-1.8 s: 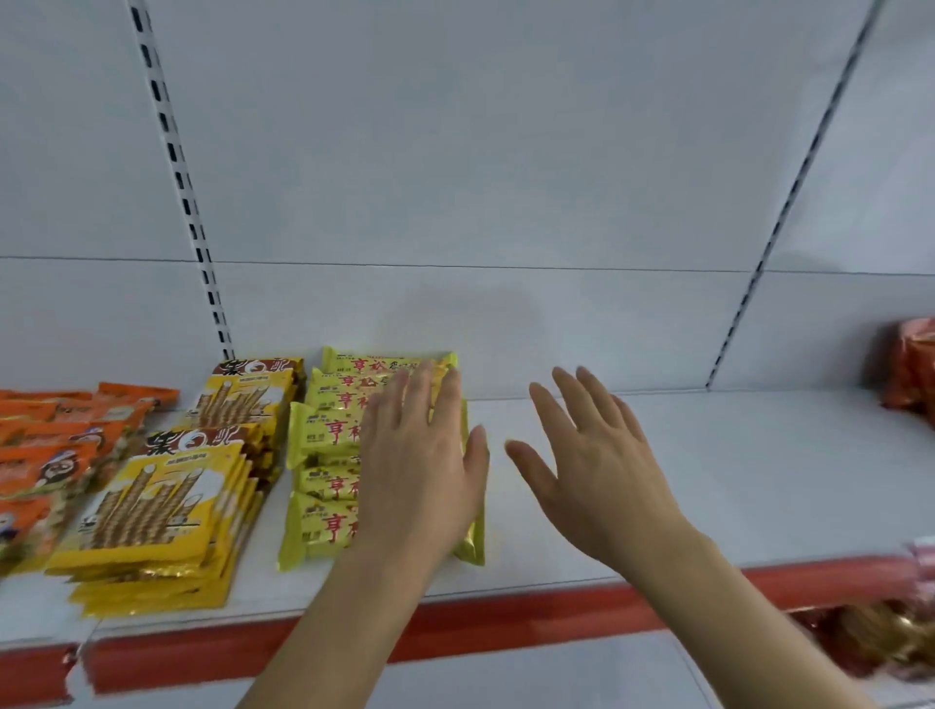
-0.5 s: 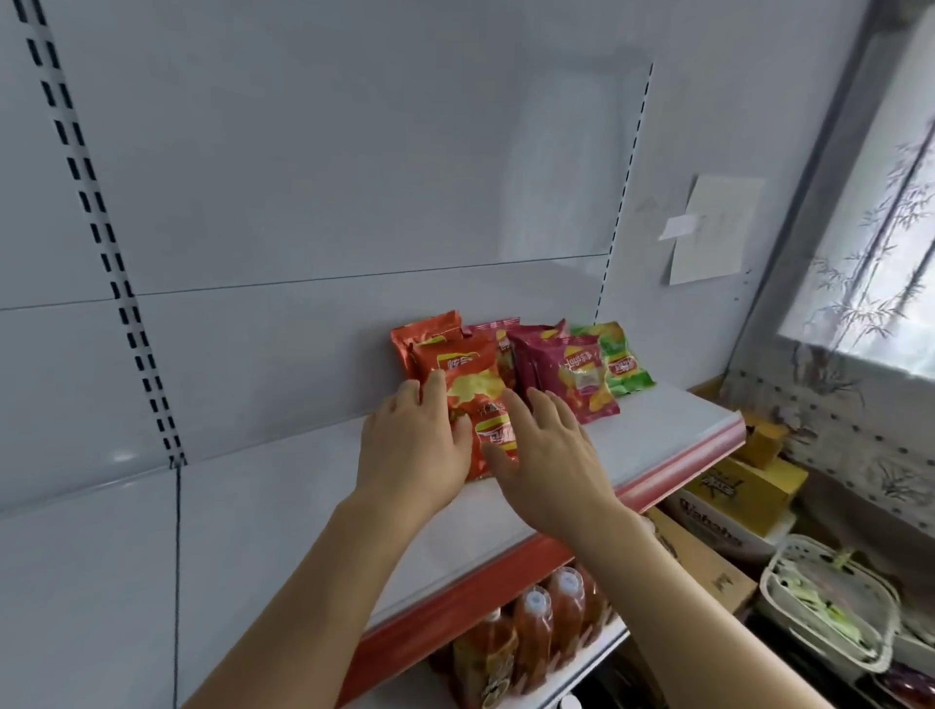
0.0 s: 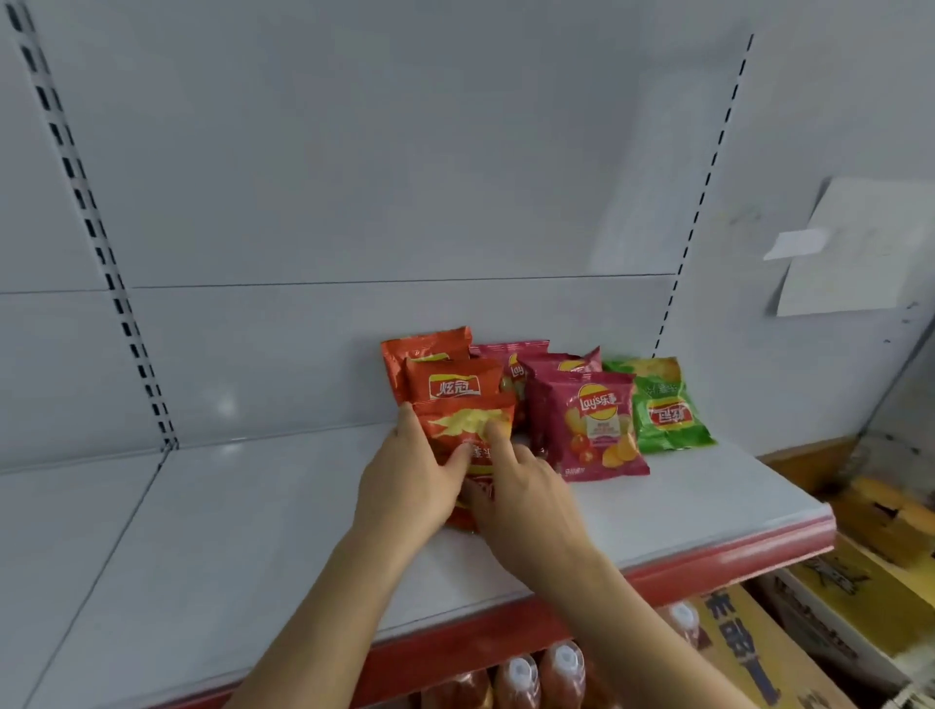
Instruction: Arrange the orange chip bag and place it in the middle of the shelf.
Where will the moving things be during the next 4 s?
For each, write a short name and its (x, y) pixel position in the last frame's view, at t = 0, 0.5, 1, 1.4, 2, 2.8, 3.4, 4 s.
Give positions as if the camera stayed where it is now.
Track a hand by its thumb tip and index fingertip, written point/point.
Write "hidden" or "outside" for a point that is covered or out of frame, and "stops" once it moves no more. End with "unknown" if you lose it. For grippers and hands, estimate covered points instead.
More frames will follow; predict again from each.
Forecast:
orange chip bag: (467, 453) (423, 442) (363, 429) (318, 377) (251, 393) (209, 394) outside outside
orange chip bag: (454, 382) (454, 382) (455, 416) (399, 413) (341, 435) (279, 423) outside outside
orange chip bag: (424, 351) (424, 351) (424, 351) (424, 351) (433, 380) (350, 388) (26, 483) outside
left hand: (472, 432)/(422, 404) (425, 407)/(382, 398) (340, 404)/(325, 403) (326, 370)/(343, 383) (338, 406)/(297, 393) (271, 374)/(242, 371) outside outside
right hand: (466, 473)/(490, 412) (449, 472)/(456, 394) (461, 418)/(480, 367) (424, 427)/(427, 366) (433, 414)/(463, 368) (393, 431)/(372, 390) (40, 550)/(85, 411) outside

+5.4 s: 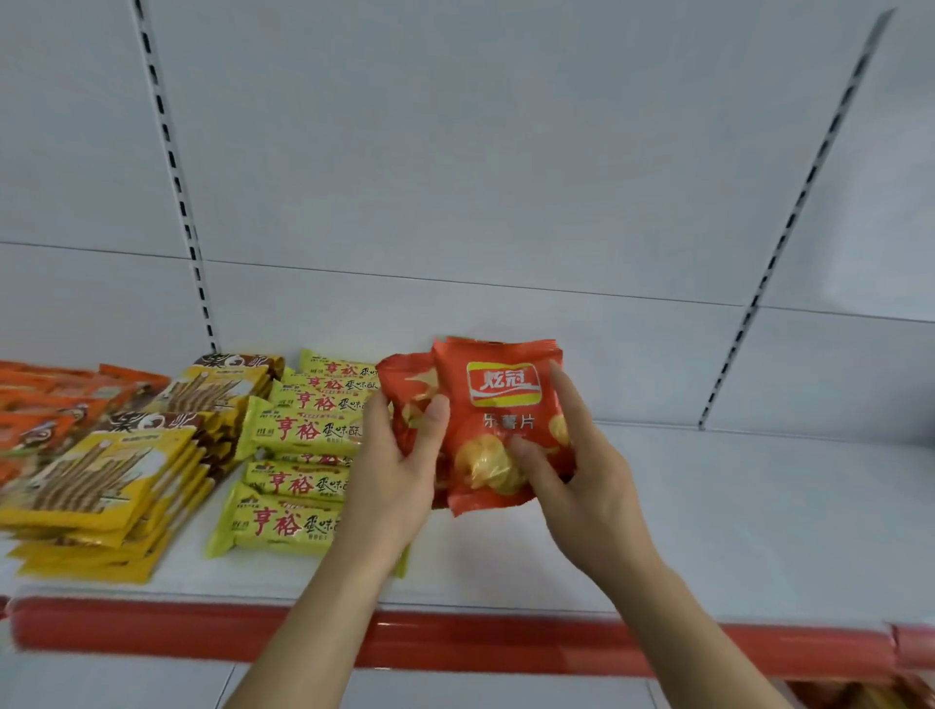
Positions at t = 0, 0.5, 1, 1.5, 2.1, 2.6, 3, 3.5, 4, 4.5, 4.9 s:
orange chip bag: (409, 402) (396, 424) (416, 425) (434, 429) (516, 462) (504, 451) (499, 471) (483, 492) (487, 500) (440, 475) (440, 475)
orange chip bag: (500, 424) (489, 425) (497, 432) (469, 414) stops
left hand: (443, 397)/(422, 378) (384, 406)/(356, 385) (401, 404)/(374, 384) (418, 406)/(393, 382) (514, 410)/(483, 373) (488, 441)/(430, 413) (497, 477)/(461, 432) (480, 490)/(465, 471) (476, 498)/(471, 448) (628, 510)/(582, 460) outside
right hand: (516, 441)/(550, 363) (478, 448)/(504, 391) (501, 456)/(504, 407) (525, 422)/(529, 392) (543, 462)/(539, 415) (552, 458)/(583, 411) (547, 451)/(531, 425) (501, 515)/(504, 440) (492, 525)/(518, 447) (668, 545)/(681, 464) outside

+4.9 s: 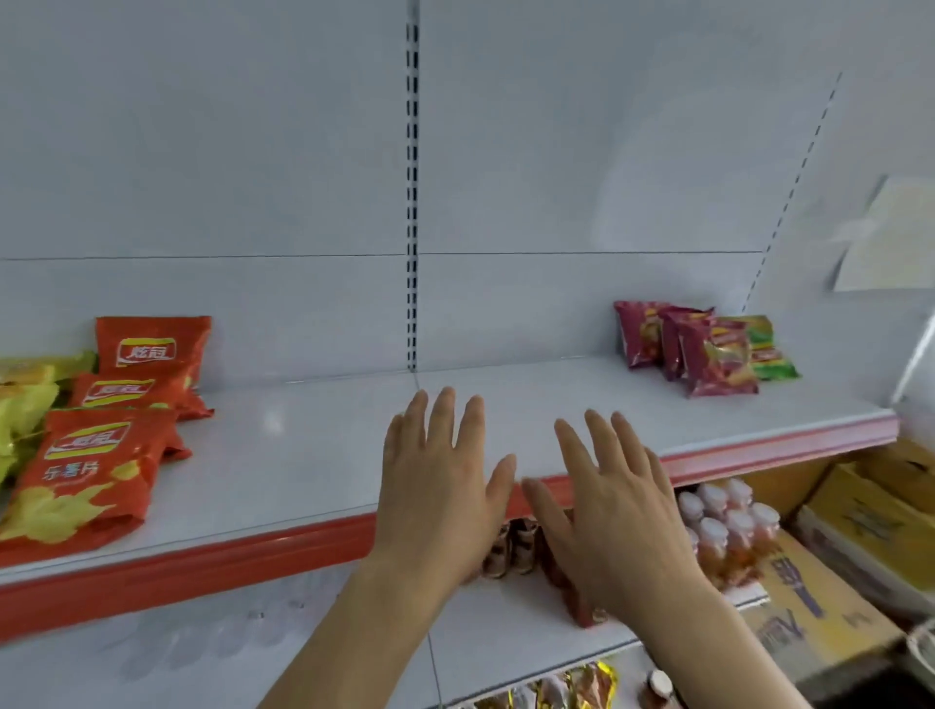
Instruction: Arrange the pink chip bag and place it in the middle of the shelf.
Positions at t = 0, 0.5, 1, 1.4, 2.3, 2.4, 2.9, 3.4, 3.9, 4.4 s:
pink Lay's chip bag: (719, 355) (719, 355) (717, 347) (679, 343) (634, 311) (632, 308) (594, 314) (542, 318) (398, 353) (128, 379)
pink Lay's chip bag: (678, 333) (678, 333) (678, 333) (698, 340) (647, 339) (646, 337) (609, 346) (558, 345) (430, 372) (238, 400)
pink Lay's chip bag: (638, 332) (638, 332) (638, 332) (638, 332) (638, 332) (638, 332) (638, 339) (634, 317) (508, 343) (342, 343)
left hand: (511, 445)/(474, 388) (719, 394)/(680, 343) (728, 353)/(696, 351) (687, 331)/(656, 327) (692, 300)/(615, 284) (698, 305)/(615, 284) (645, 311)/(573, 287) (598, 321)/(572, 305) (468, 352)/(454, 334) (216, 375)/(168, 354)
right hand: (532, 466)/(561, 406) (737, 413)/(764, 373) (722, 372)/(740, 334) (739, 345)/(734, 323) (695, 350)/(695, 308) (695, 352)/(694, 304) (633, 353)/(649, 310) (641, 339)/(644, 282) (531, 356)/(527, 296) (335, 354)/(348, 304)

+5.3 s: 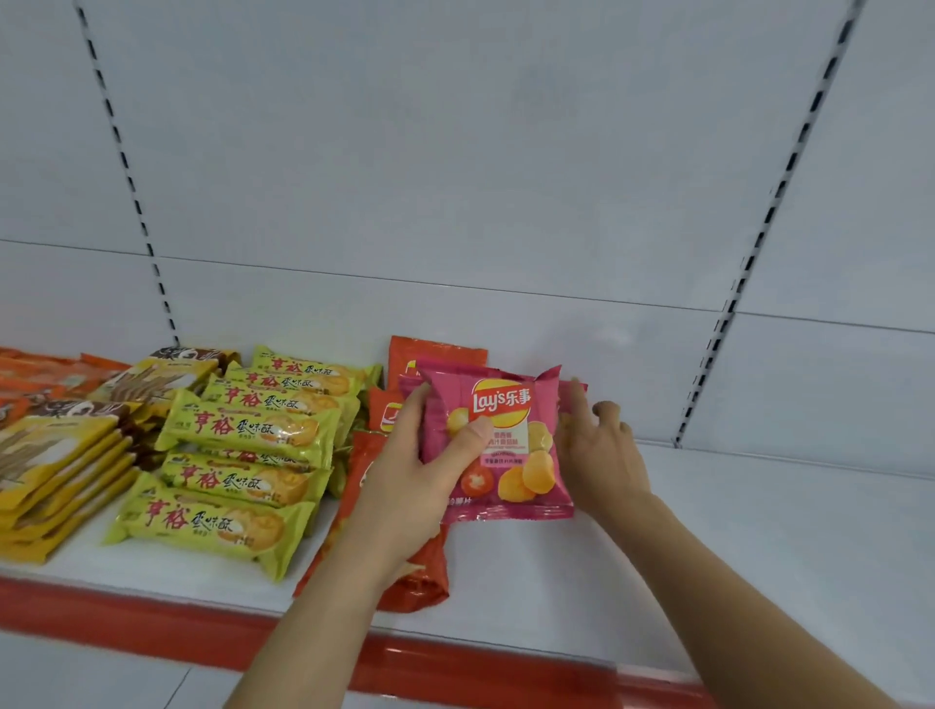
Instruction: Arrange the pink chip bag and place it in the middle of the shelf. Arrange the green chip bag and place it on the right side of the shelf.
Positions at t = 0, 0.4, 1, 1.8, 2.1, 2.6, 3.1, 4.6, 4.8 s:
pink Lay's chip bag: (415, 386) (435, 399) (457, 452) (486, 460) (544, 489) (536, 518) (530, 527) stops
pink Lay's chip bag: (497, 441) (518, 451) (561, 438) (530, 433) stops
pink Lay's chip bag: (573, 398) (556, 397) (532, 396) stops
left hand: (491, 420)/(466, 375) (521, 429)/(495, 383) (434, 427)/(418, 376) (469, 436)/(445, 374) (539, 468)/(506, 390) (515, 512)/(498, 473) (539, 502)/(517, 444) outside outside
right hand: (555, 426)/(574, 384) (534, 467)/(568, 390) (544, 452)/(566, 400) (581, 445)/(596, 402) (559, 491)/(571, 427) (537, 534)/(564, 461) (578, 540)/(614, 457) outside outside

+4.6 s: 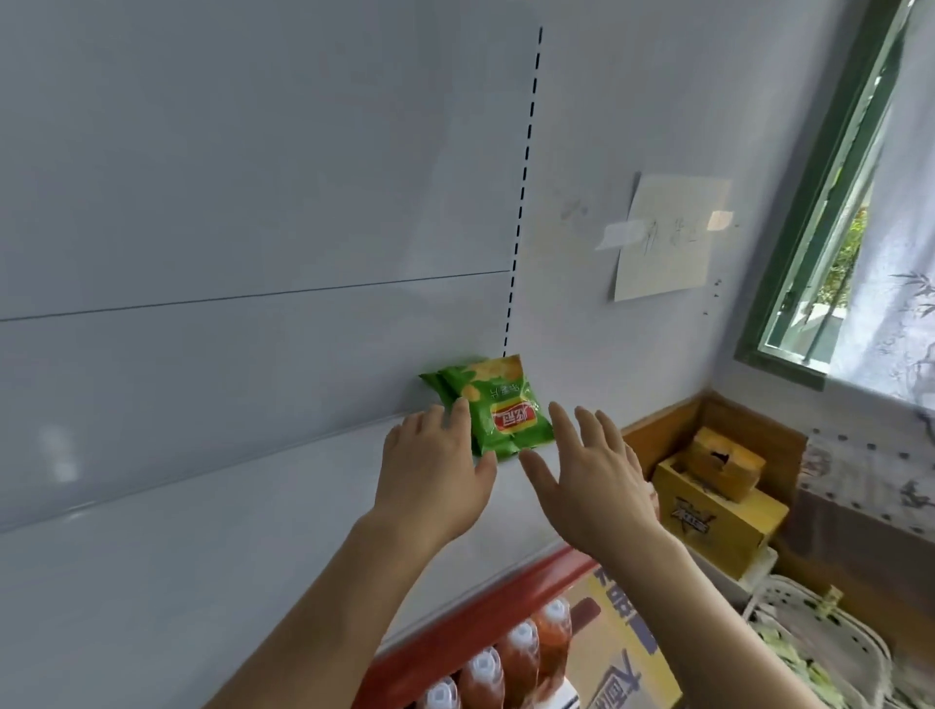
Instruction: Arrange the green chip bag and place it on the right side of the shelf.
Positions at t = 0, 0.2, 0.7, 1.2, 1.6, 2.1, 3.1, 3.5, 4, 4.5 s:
green chip bag: (504, 408) (503, 404) (491, 402) (436, 409) (79, 610) outside outside outside outside outside
green chip bag: (440, 384) (440, 384) (435, 384) (346, 389) outside outside outside outside outside outside
left hand: (493, 443)/(461, 390) (497, 410)/(460, 391) (478, 394)/(453, 375) (431, 400)/(397, 391) (38, 618)/outside outside unknown
right hand: (523, 443)/(555, 393) (514, 411)/(543, 368) (496, 399)/(510, 345) (439, 419)/(463, 332) (65, 648)/(155, 455) outside outside outside outside outside

